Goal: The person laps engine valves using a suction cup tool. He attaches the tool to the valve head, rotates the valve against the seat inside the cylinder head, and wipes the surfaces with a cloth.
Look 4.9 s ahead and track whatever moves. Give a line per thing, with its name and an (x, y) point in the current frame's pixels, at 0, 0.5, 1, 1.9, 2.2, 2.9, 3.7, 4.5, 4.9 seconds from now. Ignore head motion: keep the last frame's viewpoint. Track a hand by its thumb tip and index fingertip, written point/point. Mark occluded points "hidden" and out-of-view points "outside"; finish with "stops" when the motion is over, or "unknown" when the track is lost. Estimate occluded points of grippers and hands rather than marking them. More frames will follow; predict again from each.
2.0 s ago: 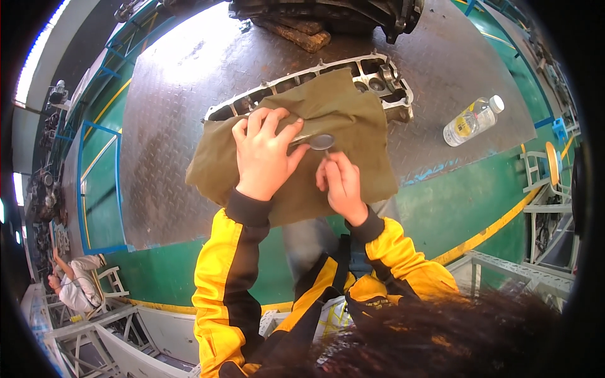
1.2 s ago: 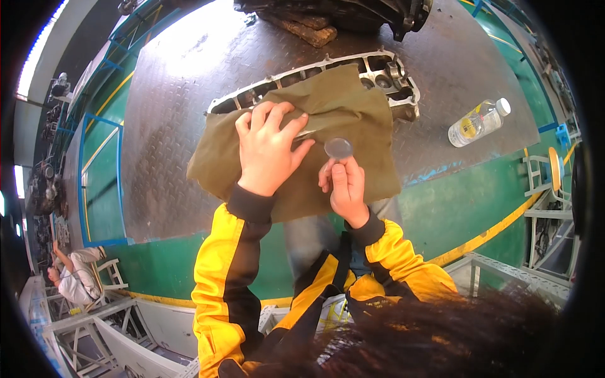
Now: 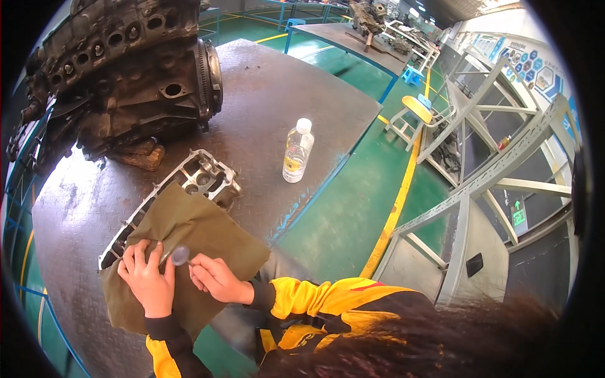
metal engine valve: (181, 256) hidden hidden (201, 257) (210, 263) (201, 262) (198, 258) (187, 256) (186, 254)
olive green cloth: (187, 248) (185, 266) (178, 271) (168, 267) stops
left hand: (165, 261)/(154, 249) (188, 247)/(173, 237) (180, 257)/(167, 248) (172, 262)/(160, 250) stops
right hand: (191, 270)/(190, 276) (215, 244)/(209, 246) (202, 261)/(200, 266) (201, 271)/(195, 271) (198, 268)/(194, 271) (200, 271)/(195, 275) (198, 267)/(193, 271) (201, 271)/(197, 275) (197, 265)/(192, 269)

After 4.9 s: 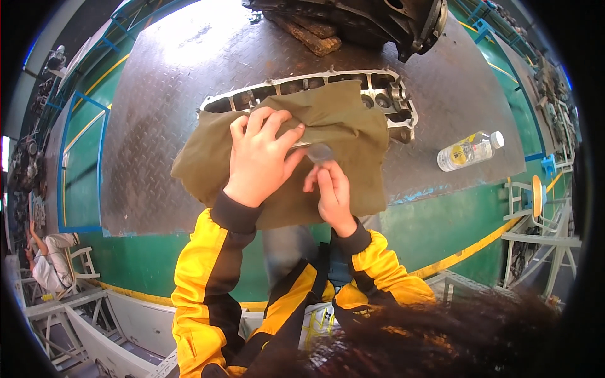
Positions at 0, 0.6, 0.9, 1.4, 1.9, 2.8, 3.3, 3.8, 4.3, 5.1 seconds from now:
metal engine valve: (320, 154) (341, 183) (327, 168) (313, 155) (321, 154) (318, 158) (317, 149) (321, 152) (323, 149) (342, 169)

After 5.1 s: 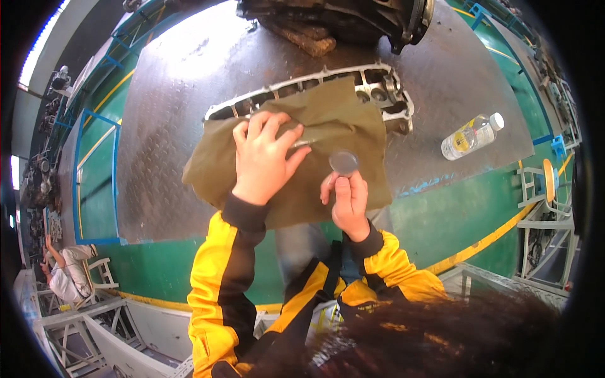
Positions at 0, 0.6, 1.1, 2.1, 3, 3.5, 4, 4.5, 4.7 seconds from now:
metal engine valve: (343, 164) (319, 149) (325, 151) (338, 158) (323, 150) (323, 151) (338, 165) stops

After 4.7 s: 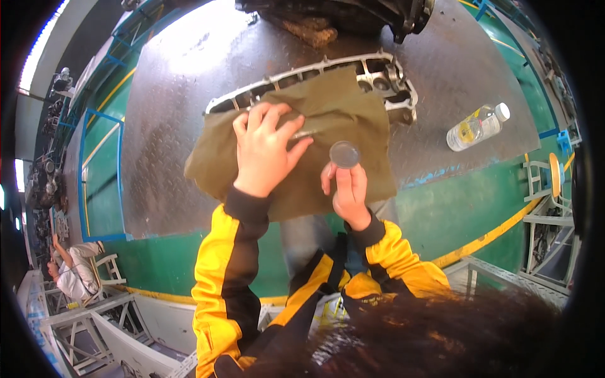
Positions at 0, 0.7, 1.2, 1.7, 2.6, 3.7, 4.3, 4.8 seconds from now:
metal engine valve: (344, 156) (344, 153) (327, 141) (324, 141) (327, 144) (330, 149) (335, 149) (342, 150)

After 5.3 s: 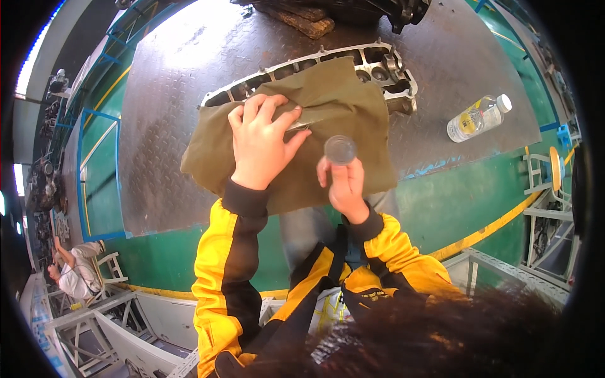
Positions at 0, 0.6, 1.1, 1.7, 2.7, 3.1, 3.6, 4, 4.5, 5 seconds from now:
metal engine valve: (339, 150) (323, 133) (332, 144) (329, 127) (348, 146) (359, 156) (340, 140) (372, 148) (430, 134) (341, 55)
olive green cloth: (302, 134) (301, 135) (300, 136) (301, 134) (302, 129) (298, 133) (302, 134) (297, 139) (290, 145) (282, 152)
left hand: (299, 133)/(297, 113) (299, 136)/(297, 115) (300, 131)/(296, 111) (302, 133)/(297, 113) (302, 136)/(296, 117) (302, 131)/(297, 111) (301, 134)/(296, 115) (300, 141)/(294, 113) (181, 159)/(194, 153) (184, 151)/(181, 145)
right hand: (333, 154)/(323, 161) (329, 151)/(317, 152) (330, 151)/(321, 159) (336, 150)/(327, 160) (330, 144)/(324, 155) (344, 156)/(333, 164) (339, 150)/(328, 157) (362, 159)/(354, 159) (409, 139)/(413, 140) (338, 81)/(335, 53)

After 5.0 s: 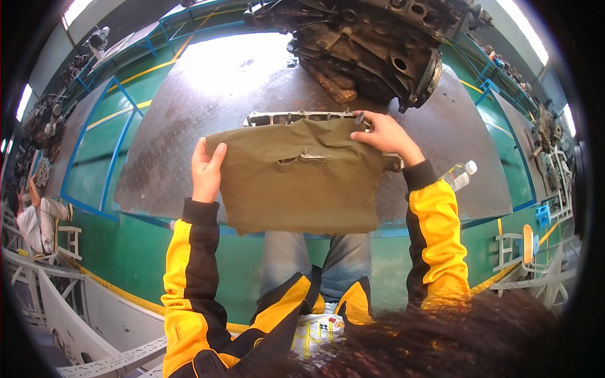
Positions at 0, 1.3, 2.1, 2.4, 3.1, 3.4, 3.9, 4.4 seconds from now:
metal engine valve: (360, 118) (381, 162) (371, 167) (366, 161) (371, 157) (373, 156) (374, 155) (378, 157)
olive green cloth: (298, 176) (301, 167) stops
left hand: (222, 145)/(220, 140) (306, 177)/(312, 166) (300, 166)/(300, 152) (293, 167)/(293, 149) (310, 162)/(303, 153) (315, 160)/(319, 156) (320, 161)/(329, 143) (320, 162)/(324, 149)
right hand: (353, 135)/(355, 115) (362, 161)/(368, 163) (348, 165)/(360, 181) (348, 161)/(357, 171) (344, 157)/(359, 162) (346, 158)/(360, 164) (348, 159)/(358, 160) (352, 160)/(361, 163)

